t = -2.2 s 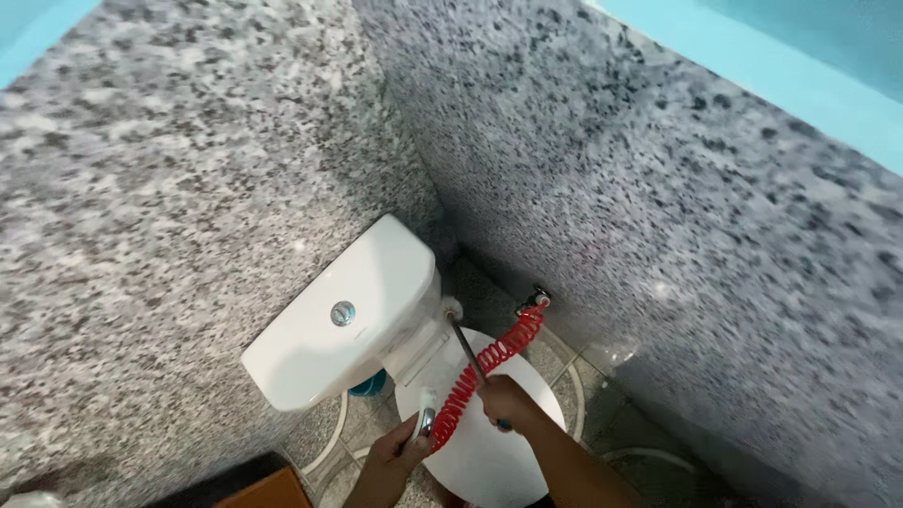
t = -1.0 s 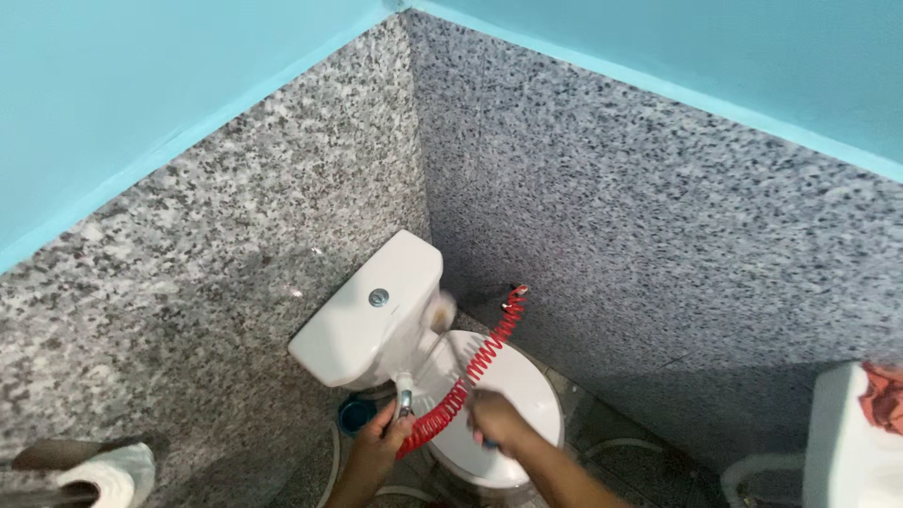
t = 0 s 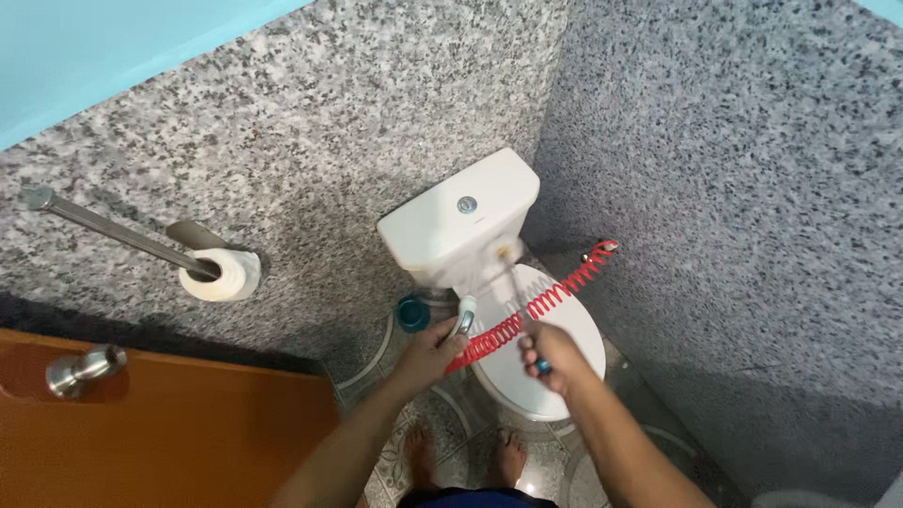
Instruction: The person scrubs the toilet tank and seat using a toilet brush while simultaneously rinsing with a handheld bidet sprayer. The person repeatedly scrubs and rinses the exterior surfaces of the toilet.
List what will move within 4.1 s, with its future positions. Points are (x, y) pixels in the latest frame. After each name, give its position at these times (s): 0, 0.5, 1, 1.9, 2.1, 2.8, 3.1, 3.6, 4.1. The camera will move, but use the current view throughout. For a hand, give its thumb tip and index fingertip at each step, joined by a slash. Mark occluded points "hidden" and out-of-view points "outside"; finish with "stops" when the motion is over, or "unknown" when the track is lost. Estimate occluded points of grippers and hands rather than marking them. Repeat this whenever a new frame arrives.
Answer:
long-handled toilet brush: (519, 301) (442, 330) (392, 280) (401, 297) (410, 308) (443, 334) (420, 323) (506, 311) (433, 338)
bidet sprayer with red coiled hose: (464, 320) (412, 302) (366, 295) (370, 290) (366, 289) (373, 296) (379, 297) (381, 302) (416, 320)
left hand: (465, 338)/(469, 318) (411, 316)/(421, 306) (367, 303)/(377, 304) (375, 303)/(384, 294) (370, 303)/(378, 294) (377, 310)/(386, 300) (381, 309)/(390, 302) (387, 314)/(395, 304) (410, 337)/(418, 322)
right hand: (523, 323)/(523, 331) (451, 353)/(448, 362) (409, 320)/(407, 323) (424, 340)/(427, 327) (443, 360)/(442, 344) (473, 378)/(479, 366) (437, 358)/(441, 352) (515, 356)/(521, 349) (443, 366)/(435, 367)

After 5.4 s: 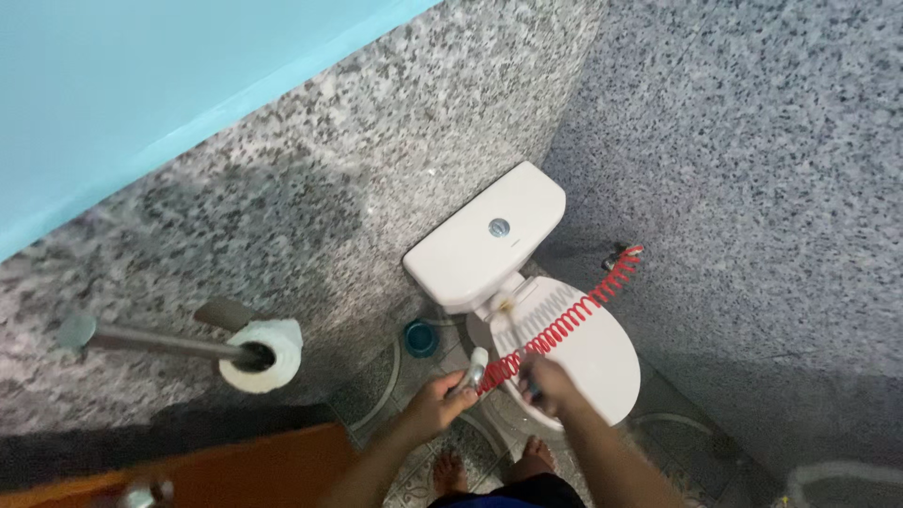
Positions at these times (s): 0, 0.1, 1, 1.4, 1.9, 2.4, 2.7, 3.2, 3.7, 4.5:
long-handled toilet brush: (519, 347) (510, 351) (500, 363) (501, 364) (499, 359) (528, 332) (496, 357) (485, 374) (494, 355) (486, 365)
bidet sprayer with red coiled hose: (473, 375) (483, 377) (490, 354) (477, 346) (483, 337) (474, 346) (471, 354) (468, 372) (469, 370) (472, 354)
left hand: (474, 396)/(473, 379) (481, 397)/(479, 377) (488, 370)/(490, 356) (474, 358)/(479, 351) (480, 353)/(484, 346) (469, 359)/(473, 346) (466, 370)/(471, 367) (465, 384)/(468, 380) (462, 387)/(466, 379) (467, 369)/(474, 363)
right hand: (525, 357)/(522, 364) (509, 376)/(504, 371) (500, 390)/(496, 401) (499, 386)/(501, 388) (489, 385)/(486, 375) (515, 361)/(516, 356) (486, 393)/(490, 387) (475, 405)/(482, 399) (483, 393)/(491, 386) (470, 401)/(479, 399)

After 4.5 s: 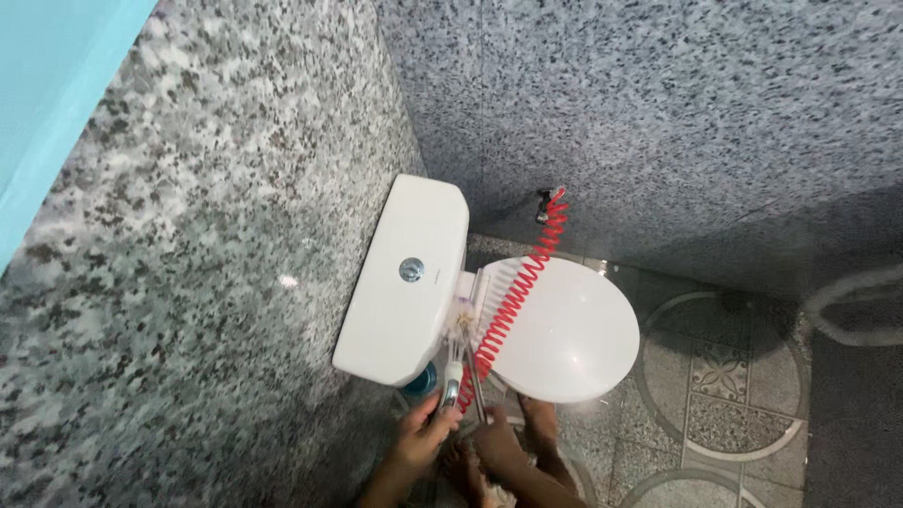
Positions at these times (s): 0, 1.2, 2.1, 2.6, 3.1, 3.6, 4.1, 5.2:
long-handled toilet brush: (474, 378) (480, 376) (491, 324) (481, 351) (482, 374) (522, 370) (546, 349) (613, 349)
bidet sprayer with red coiled hose: (450, 389) (457, 398) (461, 410) (457, 407) (463, 400) (504, 392) (502, 383) (504, 418)
left hand: (452, 412)/(457, 396) (460, 418)/(465, 414) (460, 431)/(465, 428) (459, 424)/(466, 419) (462, 424)/(467, 414) (502, 413)/(504, 392) (508, 396)/(514, 402) (511, 438)/(502, 403)
right hand: (476, 426)/(485, 414) (481, 419)/(489, 404) (495, 371)/(503, 354) (482, 398)/(486, 385) (485, 462)/(486, 450) (548, 438)/(535, 410) (569, 401)/(560, 381) (650, 431)/(648, 401)

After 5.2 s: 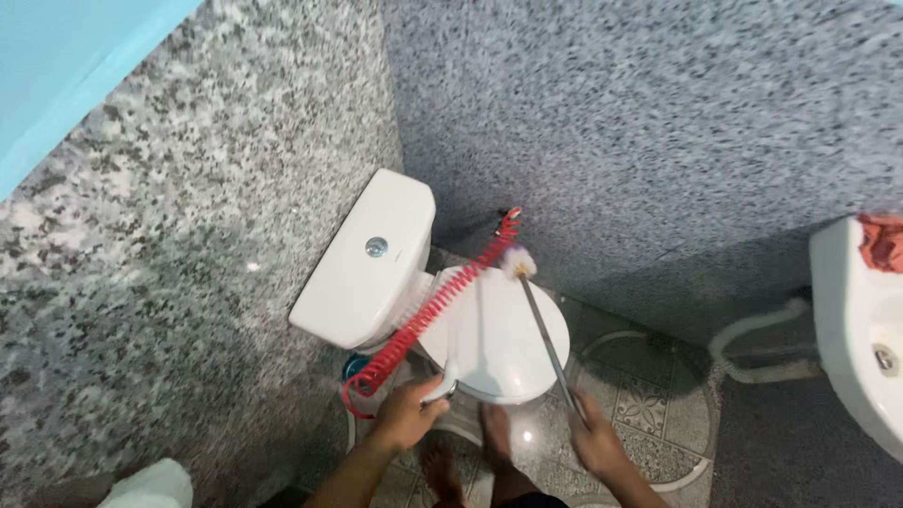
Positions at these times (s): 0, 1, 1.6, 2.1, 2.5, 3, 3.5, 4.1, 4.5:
long-handled toilet brush: (547, 343) (568, 363) (563, 337) (543, 336) (551, 333) (591, 370) (588, 382) (596, 383) (540, 353)
bidet sprayer with red coiled hose: (443, 387) (505, 372) (489, 347) (471, 292) (457, 257) (477, 282) (493, 342) (525, 371) (520, 368)
left hand: (446, 403)/(443, 374) (504, 392)/(500, 369) (487, 364)/(483, 344) (482, 294)/(475, 289) (465, 255)/(465, 262) (487, 290)/(476, 285) (496, 350)/(488, 340) (522, 385)/(523, 364) (519, 381)/(517, 361)
right hand: (569, 415)/(572, 392) (598, 417)/(592, 397) (566, 397)/(570, 381) (559, 384)/(557, 374) (556, 384)/(558, 369) (599, 430)/(602, 412) (601, 448)/(600, 432) (610, 440)/(606, 432) (571, 417)/(562, 384)

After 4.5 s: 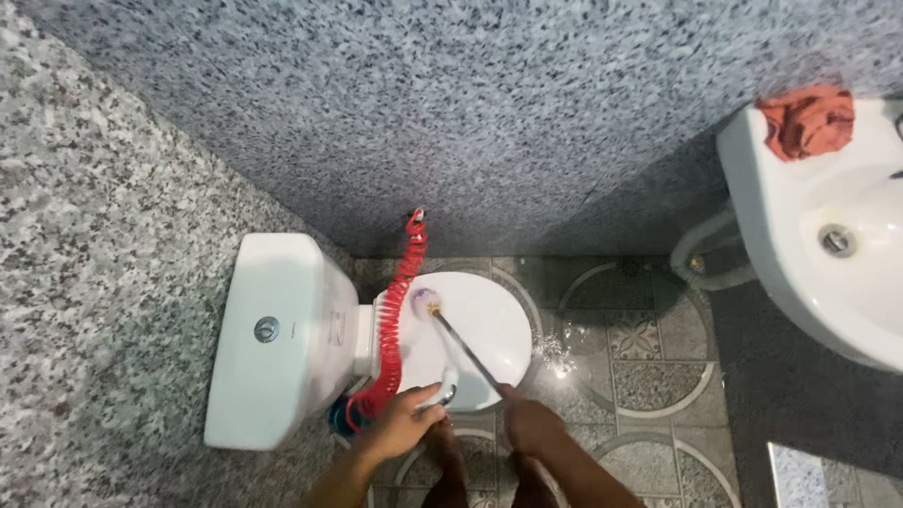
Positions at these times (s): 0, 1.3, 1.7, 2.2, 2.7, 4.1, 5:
long-handled toilet brush: (473, 357) (383, 384) (377, 361) (388, 346) (329, 343) (352, 332) (341, 352)
bidet sprayer with red coiled hose: (443, 392) (346, 446) (273, 442) (254, 449) (236, 444) (280, 432) (293, 448)
left hand: (443, 409)/(440, 384) (356, 468)/(344, 440) (285, 458)/(277, 432) (264, 469)/(269, 445) (246, 464)/(245, 436) (286, 455)/(285, 422) (310, 470)/(302, 446)
right hand: (517, 415)/(503, 380) (403, 431)/(407, 403) (402, 402)/(405, 377) (421, 397)/(421, 365) (388, 383)/(369, 363) (409, 379)/(400, 354) (421, 386)/(405, 364)

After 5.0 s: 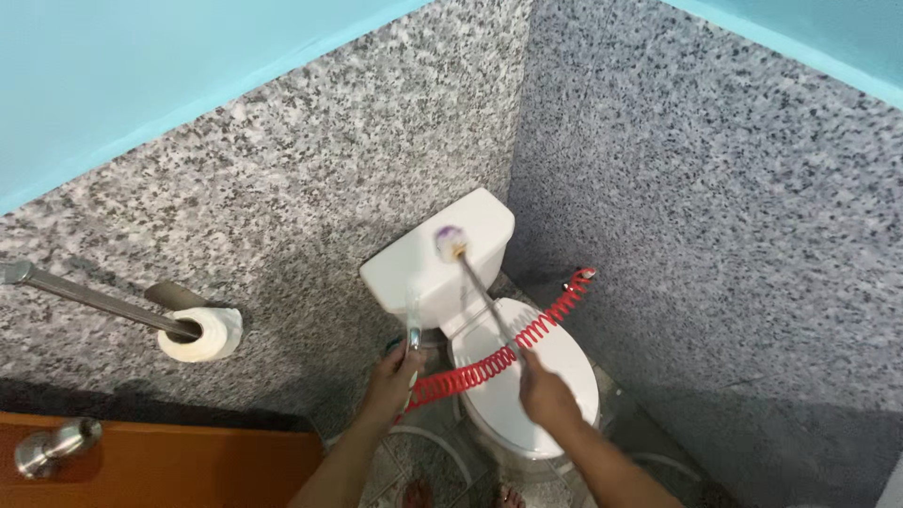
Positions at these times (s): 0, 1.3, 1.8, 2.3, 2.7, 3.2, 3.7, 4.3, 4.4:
long-handled toilet brush: (492, 310) (459, 369) (471, 359) (471, 358) (478, 351) (468, 359) (473, 357) stops
bidet sprayer with red coiled hose: (413, 339) (429, 350) (407, 354) (415, 360) (424, 365) (425, 366) (423, 365) (419, 371) (418, 371)
left hand: (415, 359)/(415, 345) (427, 368)/(424, 351) (406, 370)/(404, 356) (413, 374)/(412, 361) (421, 379)/(422, 366) (423, 381)/(425, 364) (420, 380)/(423, 369) (416, 385)/(423, 376) (416, 388)/(421, 378)
right hand: (522, 378)/(521, 356) (472, 389)/(466, 389) (480, 388)/(481, 379) (480, 389)/(481, 377) (481, 378)/(482, 365) (471, 388)/(471, 377) (477, 386)/(479, 374) (477, 381)/(478, 375) (474, 377)/(476, 368)

